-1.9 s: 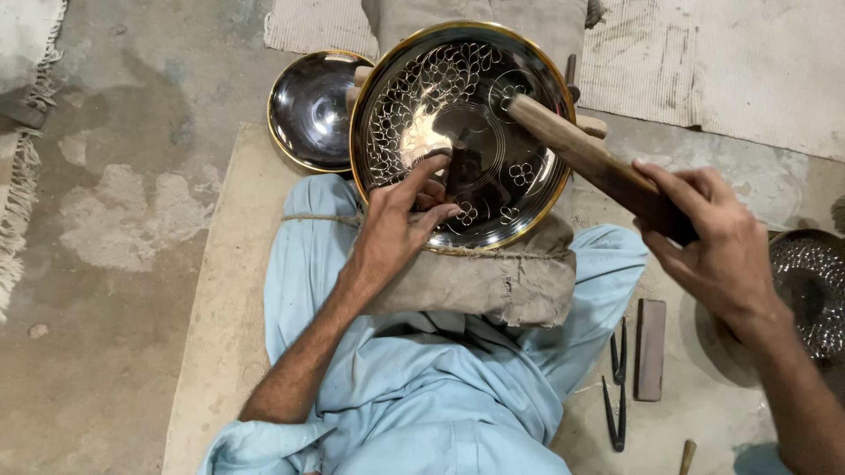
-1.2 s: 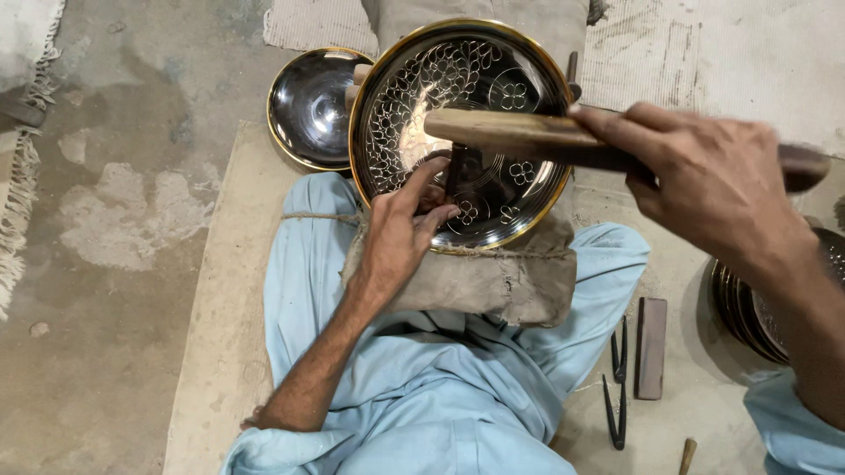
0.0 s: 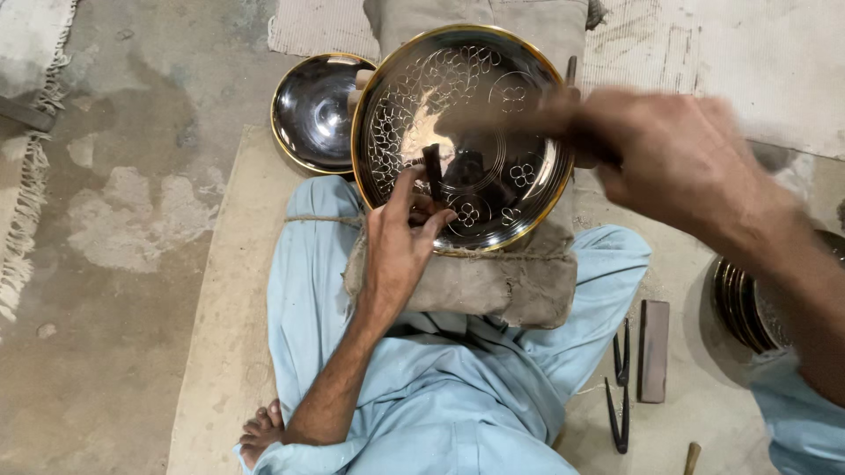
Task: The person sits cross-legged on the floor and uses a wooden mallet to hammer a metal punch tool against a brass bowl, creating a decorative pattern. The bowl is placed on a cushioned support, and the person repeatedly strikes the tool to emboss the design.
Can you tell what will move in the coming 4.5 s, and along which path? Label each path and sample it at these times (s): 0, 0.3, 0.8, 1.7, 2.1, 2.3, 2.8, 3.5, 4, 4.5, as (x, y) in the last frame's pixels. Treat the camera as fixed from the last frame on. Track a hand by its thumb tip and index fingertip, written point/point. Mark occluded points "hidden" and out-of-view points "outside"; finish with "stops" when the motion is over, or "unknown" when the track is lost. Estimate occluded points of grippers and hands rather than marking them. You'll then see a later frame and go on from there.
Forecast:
wooden stick mallet: (594, 132) (574, 107) (590, 124) (596, 177) (653, 187) (657, 220) (620, 229) (613, 144) (617, 146) (612, 131)
dark metal punch: (434, 174) (436, 177) (439, 179) (469, 189) (477, 197) (486, 211) (462, 188) (449, 184) (441, 180) (438, 185)
left hand: (442, 212)/(428, 167) (450, 211)/(428, 167) (453, 213)/(431, 170) (464, 224)/(464, 172) (467, 226)/(488, 178) (467, 232)/(498, 190) (456, 223)/(461, 173) (453, 217)/(443, 168) (453, 216)/(435, 173) (452, 215)/(433, 176)
right hand: (614, 142)/(553, 92) (610, 143)/(577, 72) (625, 145)/(566, 92) (632, 203)/(614, 143) (625, 241)/(633, 190) (624, 256)/(644, 224) (624, 263)/(641, 214) (642, 166)/(610, 125) (637, 165)/(588, 123) (639, 150)/(578, 101)

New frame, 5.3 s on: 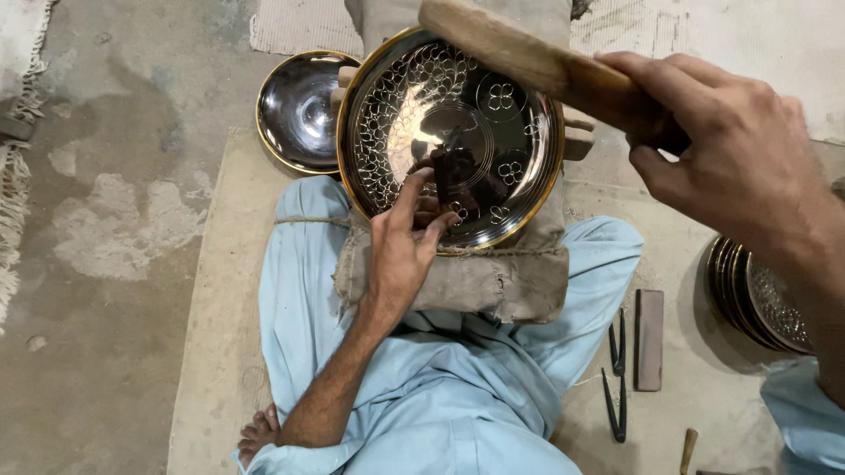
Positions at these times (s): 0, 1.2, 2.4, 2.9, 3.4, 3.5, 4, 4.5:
wooden stick mallet: (601, 92) (601, 182) (591, 155) (596, 140) (611, 155) (605, 155) (624, 171) (629, 185)
dark metal punch: (442, 182) (471, 198) (440, 179) (425, 179) (439, 182) (447, 183) (464, 181) (472, 191)
left hand: (445, 214)/(433, 170) (459, 227)/(480, 178) (446, 216)/(435, 164) (434, 211)/(421, 169) (449, 215)/(433, 170) (453, 218)/(443, 170) (457, 221)/(462, 172) (460, 222)/(471, 172)
right hand: (650, 144)/(614, 77) (624, 237)/(622, 169) (626, 190)/(606, 131) (619, 159)/(559, 108) (641, 171)/(581, 121) (641, 178)/(597, 120) (623, 234)/(622, 174) (632, 238)/(657, 171)

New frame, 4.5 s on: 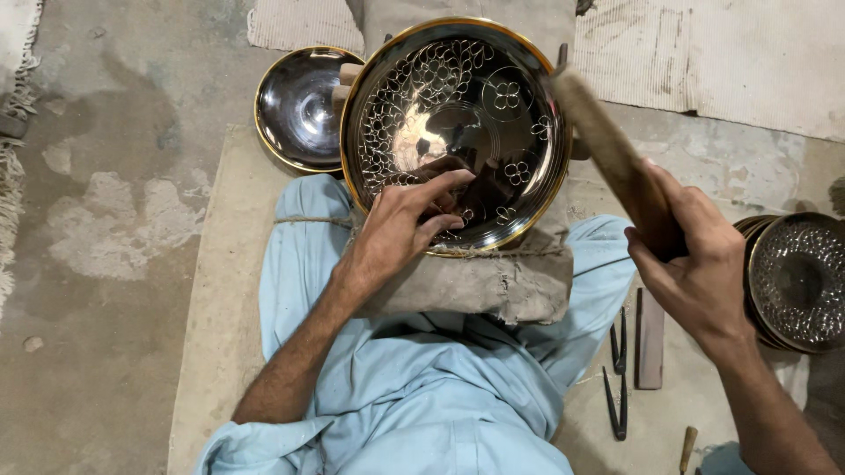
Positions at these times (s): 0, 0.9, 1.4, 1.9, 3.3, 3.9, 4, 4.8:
wooden stick mallet: (630, 182) (585, 266) (654, 203) (628, 114) (589, 116) (590, 108) (598, 83) (662, 183)
dark metal punch: (471, 189) (486, 226) (429, 145) (444, 148) (419, 153) (428, 150) (431, 147) (484, 171)
left hand: (460, 220)/(471, 169) (456, 234)/(501, 215) (438, 177)/(426, 129) (444, 181)/(439, 131) (440, 180)/(417, 140) (443, 172)/(422, 129) (445, 174)/(425, 128) (462, 193)/(497, 152)
right hand: (632, 236)/(659, 168) (597, 294)/(619, 257) (621, 254)/(656, 197) (647, 168)/(659, 84) (603, 121)/(545, 68) (621, 127)/(580, 68) (631, 138)/(611, 85) (642, 216)/(670, 164)

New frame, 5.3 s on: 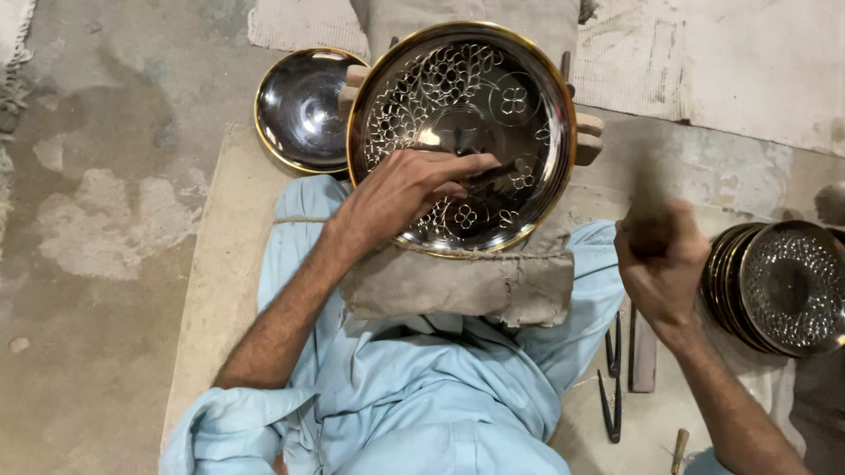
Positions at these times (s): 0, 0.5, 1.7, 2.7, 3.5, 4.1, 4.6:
wooden stick mallet: (650, 205) (612, 182) (596, 215) (615, 199) (577, 248) stops
dark metal punch: (488, 175) (465, 165) (464, 171) (477, 182) (495, 205) (492, 210) (492, 213)
left hand: (457, 190)/(496, 155) (453, 198)/(470, 151) (449, 203)/(464, 153) (457, 210)/(478, 162) (452, 208)/(494, 197) (449, 219)/(496, 198) (450, 214)/(491, 205)
right hand: (626, 222)/(643, 198) (604, 225)/(627, 185) (600, 251)/(627, 203) (604, 246)/(610, 196) (595, 281)/(603, 251) stops

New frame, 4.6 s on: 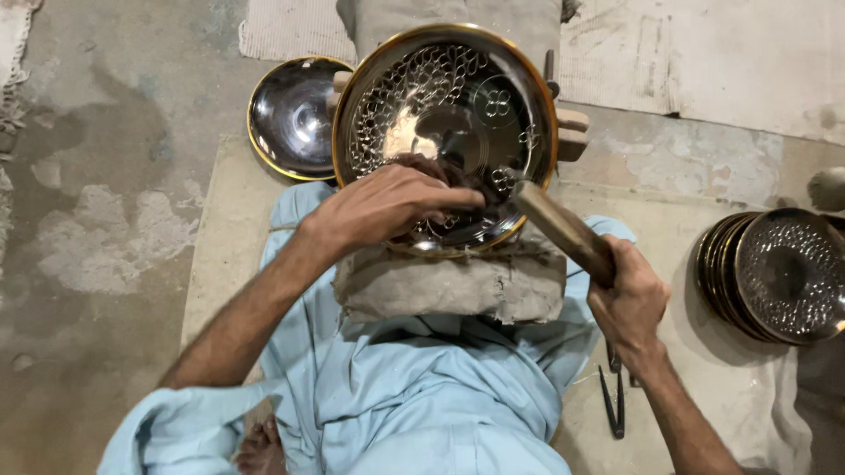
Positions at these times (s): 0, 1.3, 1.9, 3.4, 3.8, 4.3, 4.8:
wooden stick mallet: (578, 244) (638, 214) (610, 221) (575, 206) (616, 166) (571, 116) (576, 122)
dark metal punch: (486, 207) (399, 138) (489, 162) (501, 180) (450, 150) (450, 152) (460, 148)
left hand: (443, 209)/(485, 199) (421, 163)/(398, 120) (471, 188)/(499, 142) (478, 191)/(519, 168) (467, 175)/(452, 130) (464, 179)/(446, 127) (470, 178)/(463, 132)
right hand: (598, 272)/(606, 243) (575, 240)/(596, 235) (584, 273)/(612, 249) (576, 253)/(605, 232) (620, 235)/(654, 168) (629, 174)/(604, 99) (623, 155)/(589, 85)

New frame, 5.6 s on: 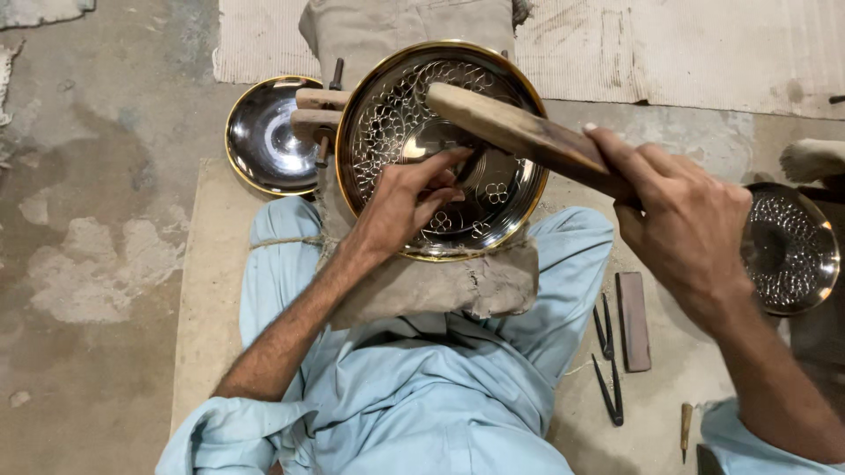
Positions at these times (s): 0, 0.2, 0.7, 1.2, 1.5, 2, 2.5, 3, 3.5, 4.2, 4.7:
wooden stick mallet: (568, 154) (566, 171) (562, 227) (601, 196) (631, 161) (602, 126) (551, 97) (534, 106) (538, 135) (599, 204) (562, 225)
dark metal punch: (467, 168) (476, 174) (494, 204) (469, 157) (472, 166) (460, 157) (435, 155) (431, 160) (445, 164) (485, 180) (489, 204)
left hand: (453, 196)/(467, 148) (462, 202)/(480, 153) (467, 215)/(505, 193) (454, 190)/(471, 142) (454, 194)/(473, 146) (446, 187)/(456, 142) (443, 183)/(430, 142) (439, 185)/(424, 139) (440, 187)/(443, 141) (459, 203)/(484, 162) (460, 201)/(496, 191)
right hand: (617, 196)/(603, 139) (610, 212)/(612, 155) (580, 260)/(590, 241) (588, 250)/(617, 207) (619, 213)/(652, 156) (607, 185)/(606, 111) (589, 154)/(567, 78) (598, 145)/(569, 74) (596, 162)/(570, 99) (589, 227)/(602, 194) (575, 249)/(590, 225)

